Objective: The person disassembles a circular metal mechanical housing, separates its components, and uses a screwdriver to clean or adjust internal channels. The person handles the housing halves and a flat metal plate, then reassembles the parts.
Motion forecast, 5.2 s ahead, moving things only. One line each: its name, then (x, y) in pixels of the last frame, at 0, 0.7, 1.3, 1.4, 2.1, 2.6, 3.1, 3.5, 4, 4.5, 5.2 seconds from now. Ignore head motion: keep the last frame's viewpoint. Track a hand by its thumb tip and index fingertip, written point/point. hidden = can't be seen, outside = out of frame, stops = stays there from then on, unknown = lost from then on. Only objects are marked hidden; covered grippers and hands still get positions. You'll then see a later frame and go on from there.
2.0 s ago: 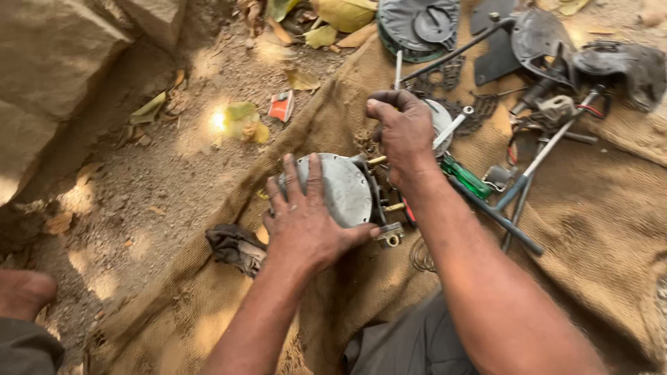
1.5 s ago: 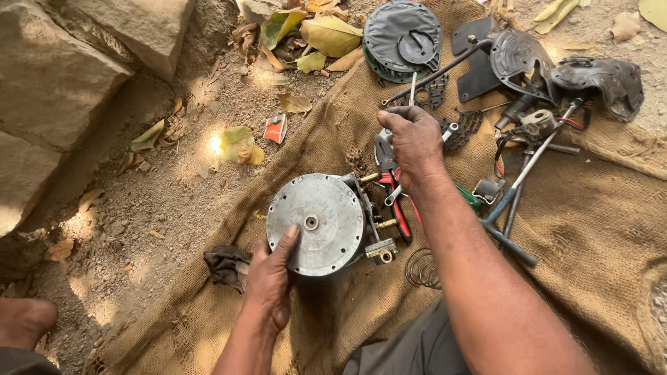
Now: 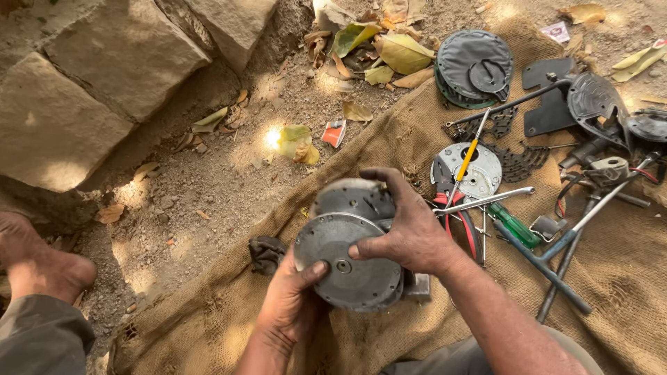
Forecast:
flat round metal cover plate: (345, 262) (339, 259) (328, 271) (322, 276) (323, 238) (316, 225) (321, 215) (352, 172) (459, 104) (419, 120) (361, 171)
deep round metal housing half: (347, 221) (327, 237) (312, 256) (309, 260) (320, 192) (351, 226) (356, 198) (385, 165) (432, 110) (407, 151) (393, 152)
round metal plate with concentric ribs: hidden (406, 222) (406, 222) (406, 222) (406, 222) (406, 222) (406, 222) (406, 222) (368, 235) (380, 250) (232, 275)
round metal housing with winding channels: (391, 234) (327, 217) (315, 231) (308, 235) (360, 209) (355, 246) (359, 216) (324, 220) (391, 119) (355, 156) (328, 198)
perforated metal disc with brass nozzle: (352, 197) (324, 195) (309, 208) (299, 212) (352, 181) (355, 183) (364, 189) hidden hidden hidden (383, 217)
left hand: (326, 262)/(324, 226) (321, 276)/(283, 208) (324, 286)/(285, 230) (322, 286)/(287, 228) (292, 220)/(275, 220) (291, 210)/(285, 208) (316, 198)/(293, 187) (302, 151)/(271, 137) (364, 246)/(316, 219) (347, 251)/(341, 251) (192, 295)/(196, 290)
right hand: (351, 257)/(365, 172) (358, 277)/(333, 180) (341, 287)/(313, 190) (343, 290)/(306, 203) (341, 217)/(365, 158) (348, 193)/(359, 164) (339, 220)/(364, 173) (396, 171)/(364, 153) (474, 135)/(441, 109) (426, 148)/(406, 132) (380, 173)/(379, 166)

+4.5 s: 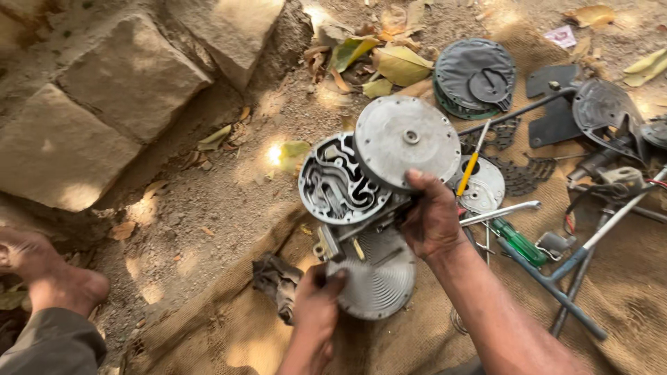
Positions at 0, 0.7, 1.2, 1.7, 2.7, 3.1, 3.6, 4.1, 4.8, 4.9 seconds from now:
flat round metal cover plate: (409, 141) (350, 193) (358, 187) (336, 212) (367, 200) (389, 173) (458, 21) stops
deep round metal housing half: (391, 177) (389, 172) (395, 164) (393, 167) (389, 172) (412, 154) (490, 62) stops
round metal plate with concentric ribs: (372, 273) (221, 302) (211, 280) (284, 241) hidden hidden (454, 100) stops
round metal housing with winding channels: (343, 179) (319, 221) (319, 221) (319, 221) (319, 221) (319, 221) (319, 221) (319, 210) (268, 243) (270, 242)
left hand: (341, 273)/(336, 272) (186, 319)/(191, 313) (161, 300)/(167, 294) (246, 236)/(257, 233) (330, 257)/(319, 251) (358, 304)/(343, 292) (358, 333)/(341, 318) (350, 344)/(327, 323) (352, 348)/(333, 333) (351, 350)/(334, 333)
right hand: (412, 172)/(395, 153) (369, 196)/(370, 187) (379, 183)/(377, 174) (368, 186)/(348, 179) (394, 186)/(406, 165) (418, 165)/(430, 150) (435, 154)/(454, 144) (334, 216)/(361, 201) (298, 276)/(307, 239) (299, 275)/(307, 238)

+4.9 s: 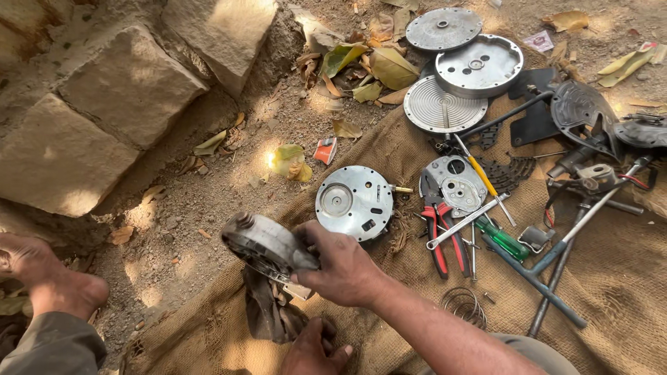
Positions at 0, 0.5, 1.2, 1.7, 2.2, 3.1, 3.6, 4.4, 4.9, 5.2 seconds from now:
round metal housing with winding channels: (266, 247) (272, 246) (282, 245) (328, 235) (344, 229) (328, 221) (325, 223) (324, 232) (335, 227) (339, 228)
left hand: (348, 352)/(331, 336) (250, 328)/(250, 324) (262, 266)/(254, 257) (306, 260)/(325, 277) outside/(318, 367) (108, 297)/(66, 284) (123, 343)/(112, 313) (295, 226)/(304, 215) (297, 233)/(297, 216) (299, 234)/(300, 222)
right hand: (295, 279)/(303, 243) (311, 242)/(310, 225) (329, 211)/(322, 213) (355, 190)/(345, 185) (361, 179)/(358, 182) (367, 179)/(366, 175) (366, 184)/(364, 181) (365, 184)/(367, 175) (378, 176)/(379, 169) (377, 178)/(379, 172)

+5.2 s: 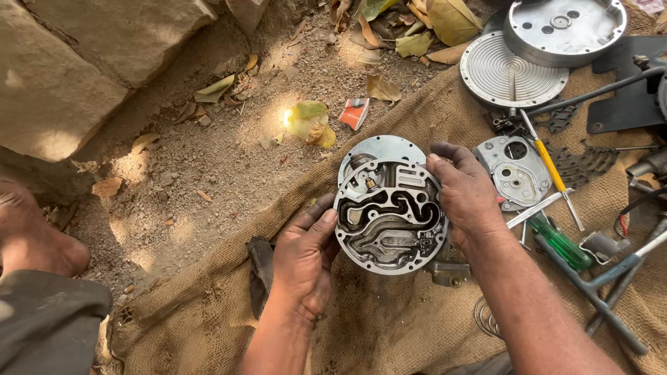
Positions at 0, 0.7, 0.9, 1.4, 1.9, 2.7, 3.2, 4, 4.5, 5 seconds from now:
yellow-handled screwdriver: (550, 166) (550, 166) (550, 166) (550, 166) (555, 169) (568, 176) (457, 200) (424, 234) stops
left hand: (332, 213)/(332, 197) (338, 226)/(354, 225) (342, 224)/(356, 226) (348, 223)/(362, 225) (348, 219)/(362, 220) (353, 216)/(369, 216) (351, 217)/(365, 217) (353, 213)/(365, 215) (351, 215)/(363, 212) (350, 215)/(362, 210)
right hand: (431, 154)/(430, 145) (420, 162)/(428, 147) (421, 162)/(427, 146) (425, 159)/(430, 145) (521, 137)/(520, 126) (625, 152)/(524, 157) (451, 199)/(462, 179) (417, 230)/(407, 228) (408, 233)/(402, 224) (403, 231)/(399, 223)

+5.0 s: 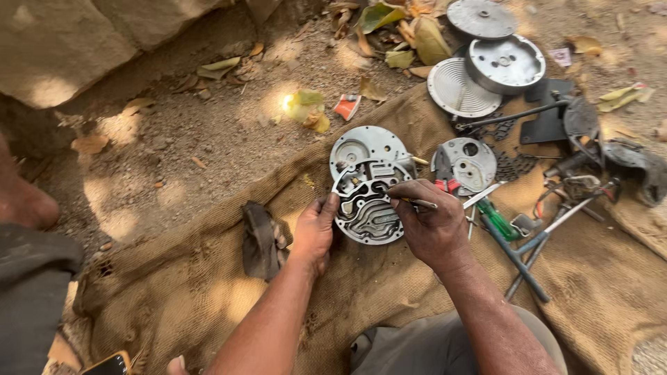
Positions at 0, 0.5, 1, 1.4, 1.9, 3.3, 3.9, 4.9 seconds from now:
yellow-handled screwdriver: (409, 200) (410, 203) (408, 196) (421, 186) (411, 191) (404, 181) (408, 210) (410, 216)
right hand: (393, 200)/(391, 192) (396, 201)/(390, 193) (394, 196)/(394, 190) (404, 185)/(403, 181) (391, 191)/(389, 188) (402, 185)/(408, 195) (394, 203)/(402, 206) (396, 214)/(398, 205)

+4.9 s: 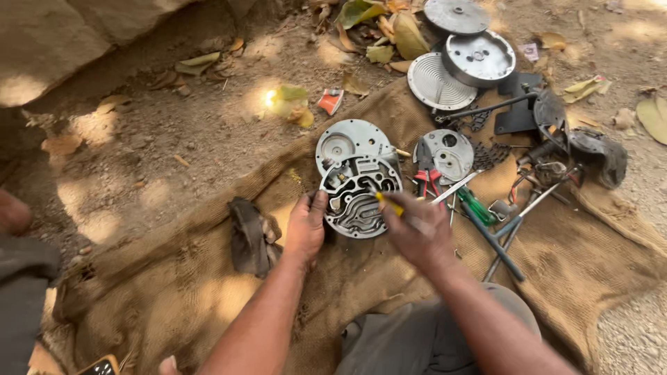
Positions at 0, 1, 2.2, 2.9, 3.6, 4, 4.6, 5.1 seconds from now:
yellow-handled screwdriver: (395, 207) (407, 203) (402, 208) (408, 192) (403, 197) (403, 195) (403, 195) (419, 182)
left hand: (324, 192)/(329, 192) (327, 192)/(331, 192) (326, 193)/(331, 193) (322, 193)/(328, 191) (324, 190)/(327, 190) (324, 189)/(327, 187) (358, 212)/(310, 181) (383, 234)/(304, 186)
right hand: (382, 205)/(383, 197) (386, 196)/(382, 184) (383, 202)/(379, 194) (388, 193)/(383, 182) (379, 192)/(375, 185) (378, 192)/(374, 184) (378, 190)/(374, 182) (392, 180)/(389, 175)

